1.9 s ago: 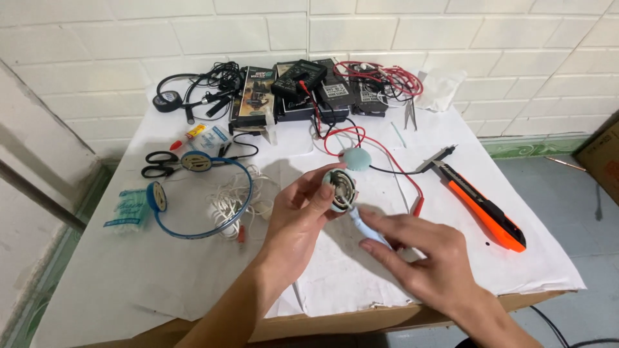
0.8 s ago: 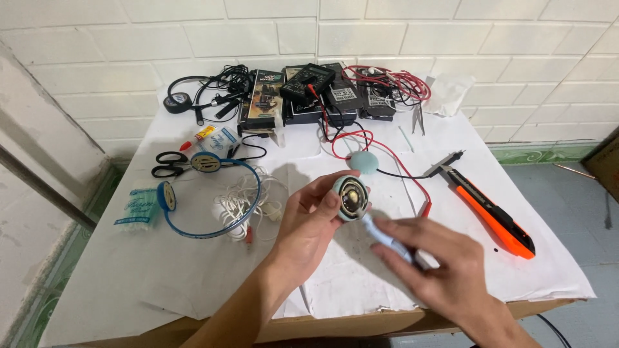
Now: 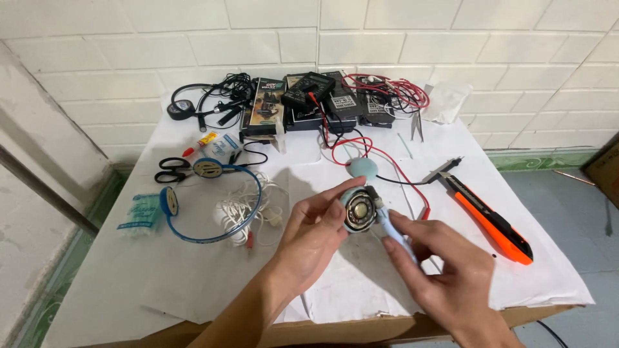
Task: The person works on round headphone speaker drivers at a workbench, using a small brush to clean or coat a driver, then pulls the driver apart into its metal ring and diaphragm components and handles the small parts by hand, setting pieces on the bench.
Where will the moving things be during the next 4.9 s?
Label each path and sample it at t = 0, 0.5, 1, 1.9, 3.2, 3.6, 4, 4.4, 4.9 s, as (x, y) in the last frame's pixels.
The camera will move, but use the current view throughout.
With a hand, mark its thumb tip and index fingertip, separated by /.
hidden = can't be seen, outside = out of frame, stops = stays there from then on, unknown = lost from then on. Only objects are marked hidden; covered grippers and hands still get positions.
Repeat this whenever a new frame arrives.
small brush with light blue handle: (396, 235) (391, 248) (386, 253) (395, 246) (389, 247) (384, 250) (398, 230) (393, 233) (388, 237)
pale blue earcup with speaker driver: (359, 210) (360, 210) (348, 197) (352, 208) (348, 210) (351, 210) (347, 198) (339, 232) (328, 220)
left hand: (342, 209)/(365, 183) (347, 210)/(366, 184) (328, 190)/(348, 173) (331, 206)/(354, 181) (327, 205)/(345, 190) (341, 213)/(355, 181) (337, 197)/(345, 166) (340, 224)/(346, 218) (350, 207)/(346, 206)
right hand: (388, 245)/(393, 219) (387, 259)/(388, 231) (384, 263)/(380, 243) (388, 258)/(392, 229) (384, 257)/(384, 233) (375, 262)/(377, 236) (394, 245)/(396, 217) (390, 250)/(392, 222) (387, 254)/(389, 227)

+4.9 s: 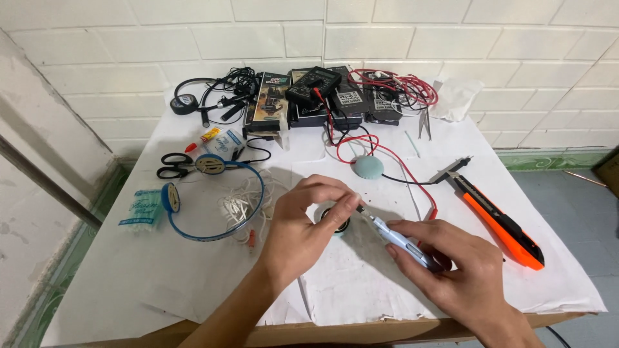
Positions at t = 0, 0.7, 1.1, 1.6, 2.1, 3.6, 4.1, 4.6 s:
small brush with light blue handle: (397, 238) (395, 244) (393, 246) (388, 230) (383, 234) (363, 211) (332, 165) (391, 157)
pale blue earcup with speaker driver: (335, 218) (335, 218) (335, 218) (335, 218) (335, 224) (340, 217) (333, 186) (321, 174)
left hand: (357, 206)/(353, 205) (363, 221)/(354, 212) (365, 233)/(358, 221) (346, 256)/(331, 207) (343, 240)/(334, 217) unknown
right hand: (394, 255)/(397, 227) (391, 262)/(392, 233) (391, 263)/(391, 233) (395, 248)/(391, 223) (393, 252)/(382, 233) (357, 238)/(366, 210) (331, 194)/(336, 164) (364, 174)/(375, 183)

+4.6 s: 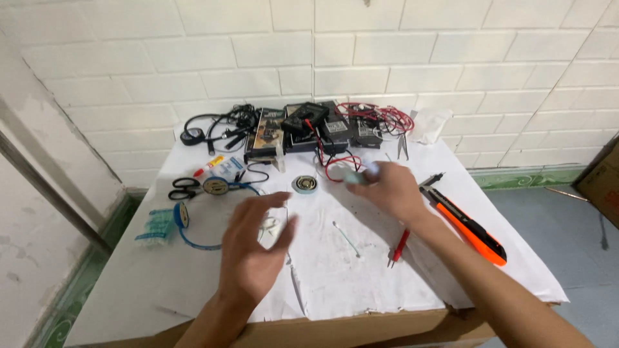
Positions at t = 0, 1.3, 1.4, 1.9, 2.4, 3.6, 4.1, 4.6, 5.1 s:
small brush with light blue handle: (371, 171) (382, 121) (378, 122) (337, 126) (380, 115) hidden (400, 160) (403, 160) (400, 139)
pale blue earcup shell: (354, 179) (310, 244) (309, 242) (319, 251) (346, 252) (340, 246) (339, 243) stops
round speaker driver with cream rim: hidden (310, 242) (309, 240) (320, 249) (345, 250) (341, 245) (339, 242) stops
left hand: (300, 227)/(288, 197) (315, 261)/(319, 216) (316, 261)/(321, 216) (322, 267)/(330, 222) (343, 267)/(354, 223) (345, 265)/(334, 232) (342, 261)/(335, 223) stops
right hand: (349, 186)/(360, 194) (375, 155)/(382, 149) (373, 153)/(384, 144) (345, 146)/(350, 143) (366, 140)/(386, 146) (366, 168)/(369, 164) (393, 150)/(402, 144) (399, 152)/(410, 151) (413, 156)/(412, 155)

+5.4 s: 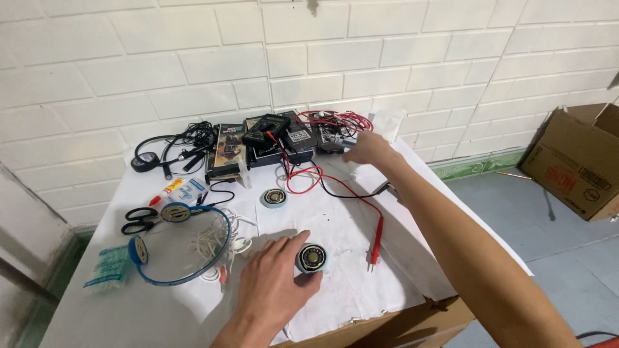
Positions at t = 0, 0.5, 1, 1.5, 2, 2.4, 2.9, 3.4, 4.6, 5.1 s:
small brush with light blue handle: (350, 144) (356, 155) (360, 171) stops
pale blue earcup shell: (311, 258) (312, 258) (303, 239) (300, 230) (295, 234) (293, 233) (292, 235) (295, 237) (311, 234) (299, 235)
round speaker driver with cream rim: (311, 256) (312, 256) (303, 239) (301, 230) (295, 234) (294, 233) (293, 235) (295, 237) (311, 237) (300, 235)
left hand: (316, 276)/(304, 235) (322, 277)/(302, 235) (307, 260)/(297, 223) (285, 233)/(281, 228) (276, 230)/(280, 230) (270, 227)/(283, 230) (282, 228)/(283, 228) (274, 227)/(284, 227) (297, 243)/(295, 232) (278, 234)/(294, 239)
right hand: (347, 160)/(358, 157) (352, 167)/(366, 169) (324, 201)/(324, 202) (305, 234)/(308, 225) (301, 239)/(300, 231) (299, 236)/(292, 228) (294, 243)/(296, 237) (301, 240)/(298, 231) (314, 230)/(307, 221) (305, 231)/(308, 244)

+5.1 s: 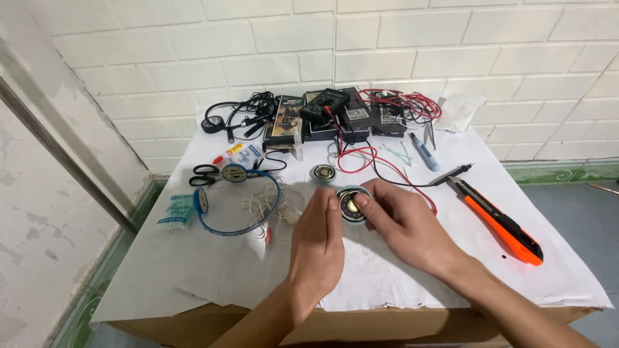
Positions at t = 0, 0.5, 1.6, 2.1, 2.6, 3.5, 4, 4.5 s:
pale blue earcup shell: (352, 205) (351, 201) (344, 197) (342, 203) (342, 199) (343, 223) (349, 239) (349, 239)
round speaker driver with cream rim: (353, 205) (356, 201) (350, 195) (346, 200) (370, 178) (357, 213) (360, 193) (345, 198)
left hand: (333, 200)/(346, 208) (336, 193)/(352, 202) (325, 187)/(342, 197) (322, 192)/(332, 198) (322, 191)/(330, 199) (335, 224)/(333, 205) (342, 214)/(340, 187) (353, 219)/(346, 180)
right hand: (358, 202)/(359, 215) (360, 191)/(347, 213) (359, 190)/(344, 175) (348, 211)/(342, 185) (376, 178)/(364, 179) (362, 217)/(364, 214) (373, 202)/(367, 200) (361, 213)/(350, 204)

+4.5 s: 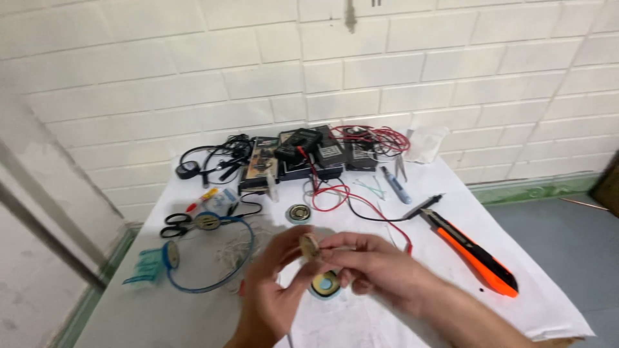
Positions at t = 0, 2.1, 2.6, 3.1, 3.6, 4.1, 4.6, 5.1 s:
round speaker driver with cream rim: (309, 247) (355, 252) (362, 252) stops
plastic pack of teal cotton swabs: (146, 269) hidden (129, 247) (302, 247) (315, 276) (324, 295) (126, 248) (142, 295)
clean cotton swab: hidden hidden hidden hidden hidden hidden (395, 227) (383, 218)
left hand: (320, 268)/(310, 227) (170, 228)/(160, 211) (150, 247)/(120, 249) (338, 262)/(303, 209) (339, 283)/(324, 236) (370, 309)/(333, 254) (160, 226)/(106, 235) (357, 270)/(337, 237)
right hand: (331, 258)/(321, 247) (348, 277)/(350, 251) (355, 243)/(366, 218) (351, 244)/(335, 233) (344, 281)/(333, 265) (355, 260)/(351, 256) (395, 240)/(396, 230) (384, 232)/(379, 226)

